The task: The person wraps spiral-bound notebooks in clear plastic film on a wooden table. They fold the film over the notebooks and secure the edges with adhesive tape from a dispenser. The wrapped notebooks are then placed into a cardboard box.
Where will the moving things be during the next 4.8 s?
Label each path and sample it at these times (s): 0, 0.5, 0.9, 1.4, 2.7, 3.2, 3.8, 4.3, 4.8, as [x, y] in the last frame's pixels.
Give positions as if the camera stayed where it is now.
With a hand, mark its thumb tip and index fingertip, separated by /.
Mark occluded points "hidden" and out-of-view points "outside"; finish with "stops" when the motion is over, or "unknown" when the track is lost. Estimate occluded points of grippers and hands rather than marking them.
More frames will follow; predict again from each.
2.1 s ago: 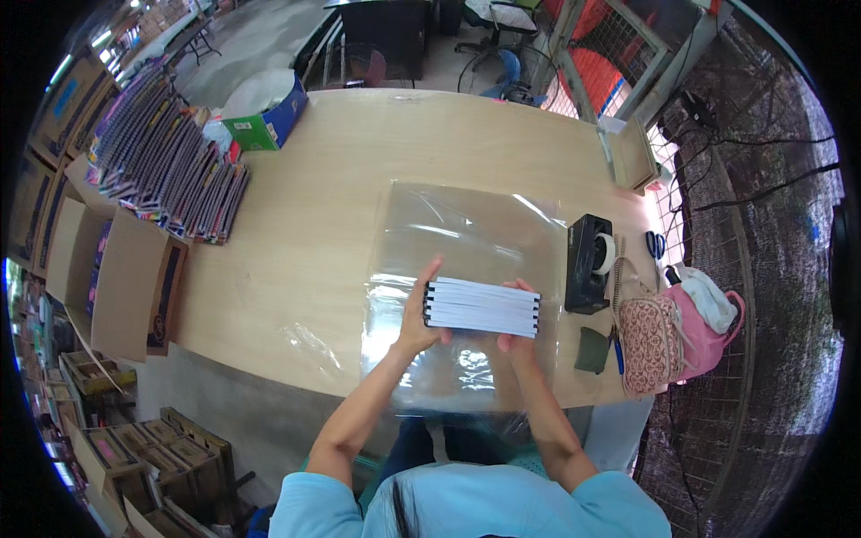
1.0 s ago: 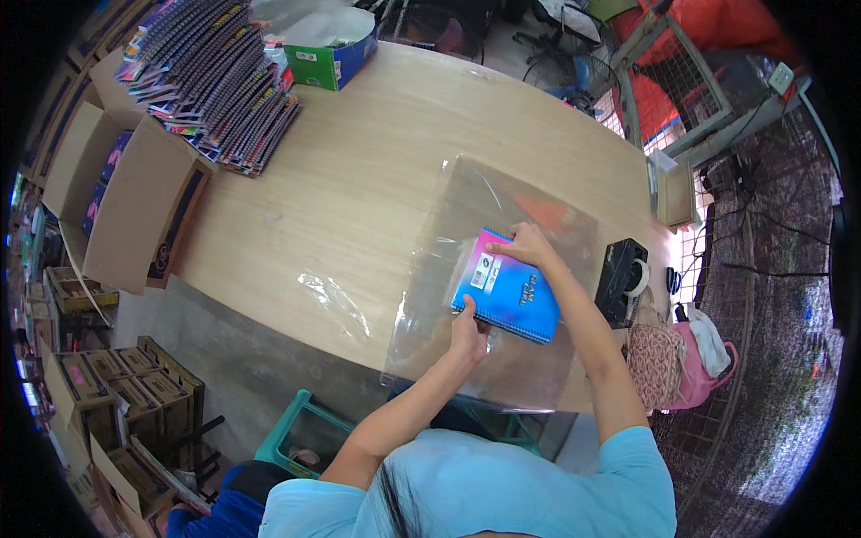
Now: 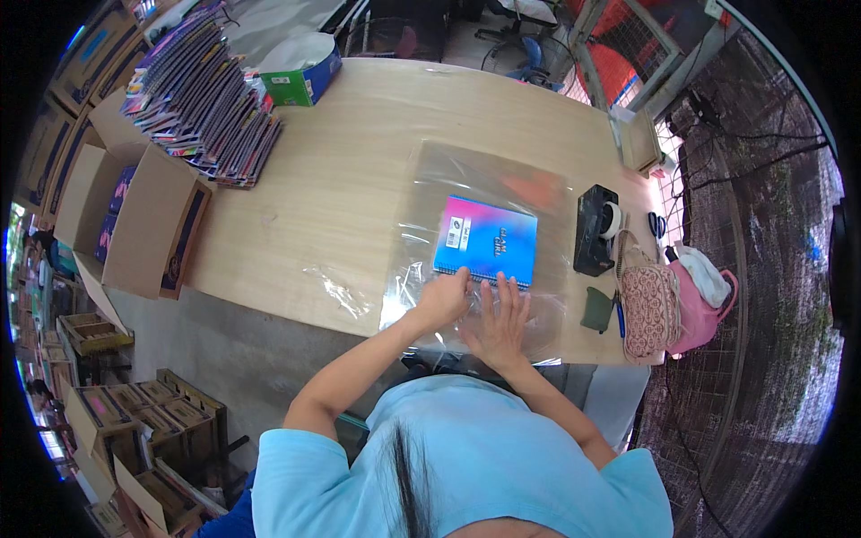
stack of blue and pink spiral notebooks: [486, 242] [486, 242] [486, 242] [486, 242] [496, 251] stops
left hand: [466, 290]/[465, 281] [430, 270]/[454, 252] [492, 302]/[506, 265] [417, 206]/[426, 230] [508, 314]/[517, 272] [503, 328]/[515, 286] [503, 327]/[515, 286] [507, 316]/[508, 272] [507, 319]/[519, 281]
right hand: [479, 317]/[491, 283] [560, 286]/[559, 278] [567, 241]/[571, 240] [568, 243]/[571, 241] [493, 207]/[507, 222] [506, 196]/[509, 197] [516, 202]/[516, 197] [522, 192]/[518, 186] [512, 241]/[505, 236]

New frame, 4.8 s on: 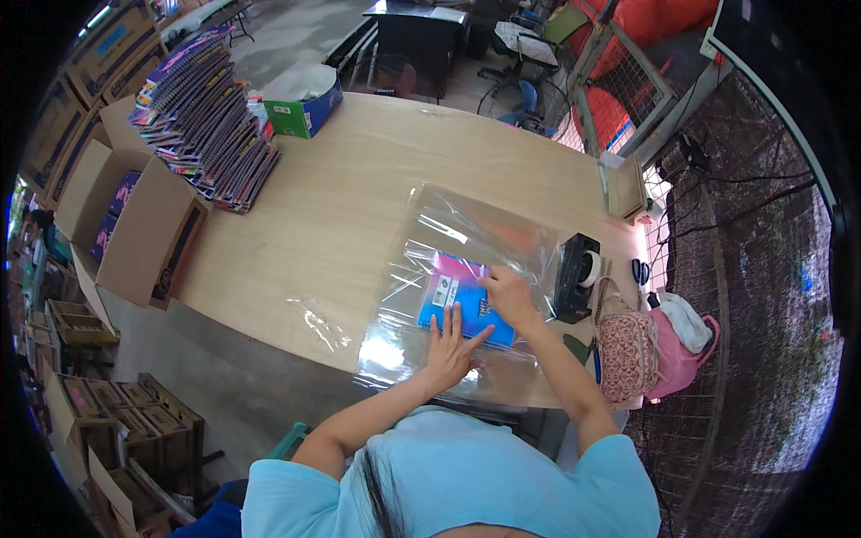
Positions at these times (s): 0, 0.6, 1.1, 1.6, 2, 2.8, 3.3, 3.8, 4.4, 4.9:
clear plastic wrapping sheet: [464, 300] [472, 299] [468, 301] [474, 298] [466, 305] [465, 307] [465, 306] [464, 306] [459, 307] [460, 317]
left hand: [481, 364]/[494, 327] [474, 349]/[485, 315] [478, 342]/[472, 305] [446, 344]/[454, 321] [439, 343]/[456, 304] [436, 340]/[451, 304] [433, 339]/[450, 303] [441, 341]/[455, 303] [438, 334]/[441, 327] [448, 338]/[404, 297]
right hand: [490, 288]/[483, 283] [479, 313]/[477, 305] [474, 311]/[472, 303] [455, 334]/[477, 297] [458, 336]/[467, 305] [583, 307]/[583, 306] [572, 322]/[569, 323] [469, 315]/[511, 287] [449, 284]/[464, 249] [478, 335]/[518, 294]

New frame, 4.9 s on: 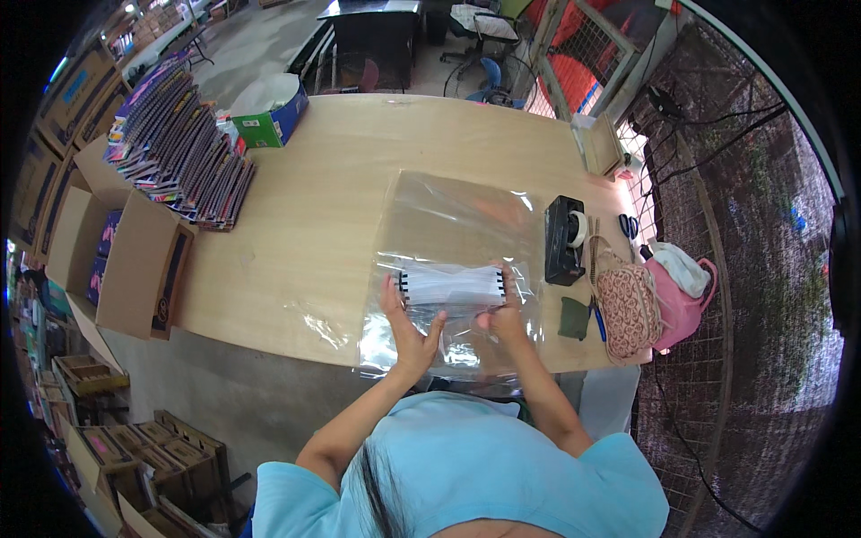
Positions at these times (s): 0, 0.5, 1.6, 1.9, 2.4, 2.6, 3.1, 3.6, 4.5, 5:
left hand: [444, 316]/[393, 283] [415, 337]/[441, 294] [419, 346]/[454, 308] [431, 354]/[459, 306] [419, 354]/[456, 307] [418, 352]/[456, 305] [424, 349]/[457, 302] [422, 345]/[458, 304] [417, 280]/[395, 215] [449, 296]/[430, 260]
right hand: [473, 308]/[506, 262] [502, 292]/[498, 280] [453, 298]/[460, 212] [447, 289]/[457, 215] [572, 236]/[576, 242] [575, 258]/[577, 263] [563, 282]/[559, 278] [450, 286]/[461, 209] [489, 300]/[502, 262] [481, 288]/[486, 277]

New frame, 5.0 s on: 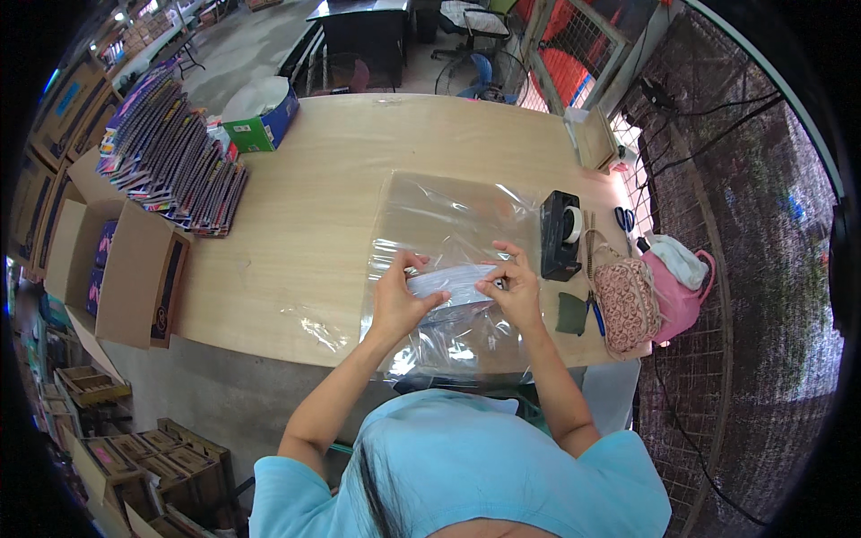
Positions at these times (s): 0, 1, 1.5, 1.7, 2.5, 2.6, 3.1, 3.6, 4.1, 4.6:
stack of blue and pink spiral notebooks: [452, 288] [455, 291] [463, 289] [462, 289] [459, 285] [459, 285] [480, 285] [468, 295] [463, 292] [468, 298]
clear plastic wrapping sheet: [452, 291] [455, 294] [462, 291] [464, 292] [461, 289] [461, 289] [484, 292] [468, 297] [463, 293] [467, 300]
left hand: [446, 295]/[426, 260] [435, 298]/[435, 297] [441, 315]/[455, 273] [443, 315]/[447, 272] [439, 310]/[446, 269] [438, 308]/[446, 268] [482, 303]/[463, 250] [446, 331]/[417, 262] [440, 199]/[434, 176] [401, 311]/[405, 272]
right hand: [478, 287]/[483, 276] [463, 320]/[458, 312] [473, 333]/[460, 317] [575, 256]/[577, 257] [492, 309]/[487, 314] [463, 314]/[463, 323] [436, 343]/[423, 347] [478, 326]/[502, 280] [508, 323]/[506, 316] [521, 313]/[530, 285]

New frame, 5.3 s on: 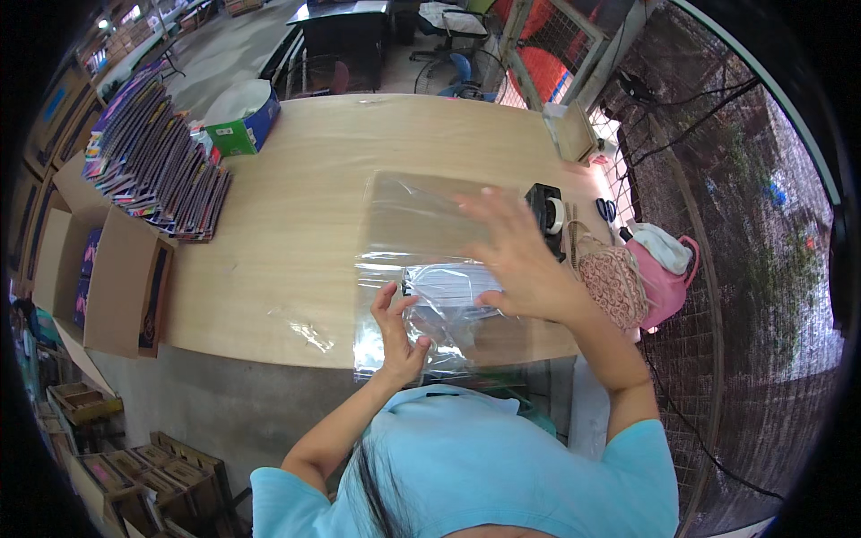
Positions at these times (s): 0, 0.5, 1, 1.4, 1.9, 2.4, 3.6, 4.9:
left hand: [432, 335]/[409, 294] [428, 337]/[388, 291] [432, 340]/[407, 290] [431, 338]/[406, 289] [444, 344]/[436, 293] [422, 344]/[455, 299] [410, 349]/[460, 315] [423, 351]/[450, 312]
right hand: [479, 287]/[476, 261] [486, 311]/[464, 277] [503, 374]/[489, 347] [497, 315]/[496, 287] [504, 322]/[505, 308] [530, 273]/[510, 270] [465, 291]/[442, 284] [439, 255]/[463, 206]

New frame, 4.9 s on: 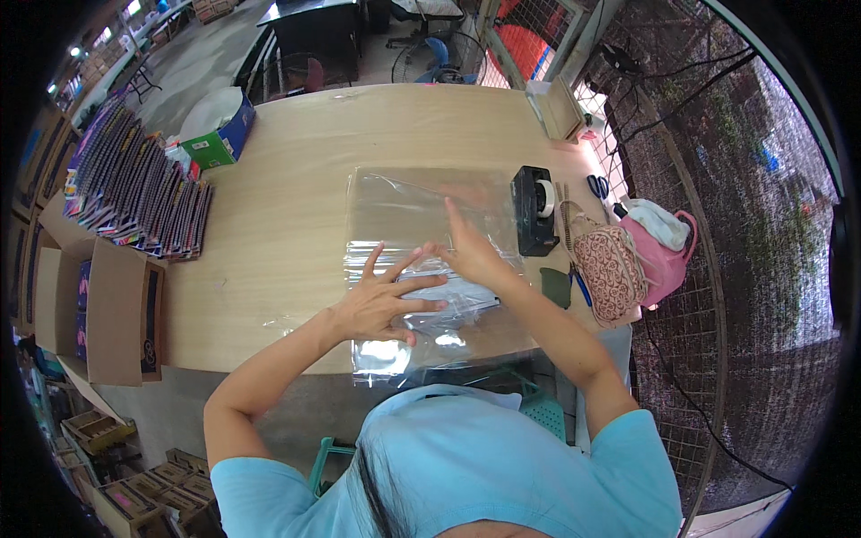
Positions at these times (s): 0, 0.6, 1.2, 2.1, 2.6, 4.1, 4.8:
stack of blue and pink spiral notebooks: [448, 296] [451, 288] [449, 287] [442, 301] [446, 287] [448, 277] [446, 268]
clear plastic wrapping sheet: [448, 296] [453, 291] [450, 290] [442, 301] [446, 284] [449, 280] [448, 271]
left hand: [418, 353]/[443, 310] [406, 355]/[437, 307] [400, 352]/[439, 307] [441, 240]/[437, 210] [432, 315]/[421, 285] [430, 284]/[429, 275] [436, 303]/[431, 252]
right hand: [427, 252]/[448, 198] [549, 224]/[549, 231] [534, 252]/[528, 250] [459, 322]/[461, 293] [473, 302]/[482, 288] [452, 312]/[445, 307] [478, 307]/[473, 289]

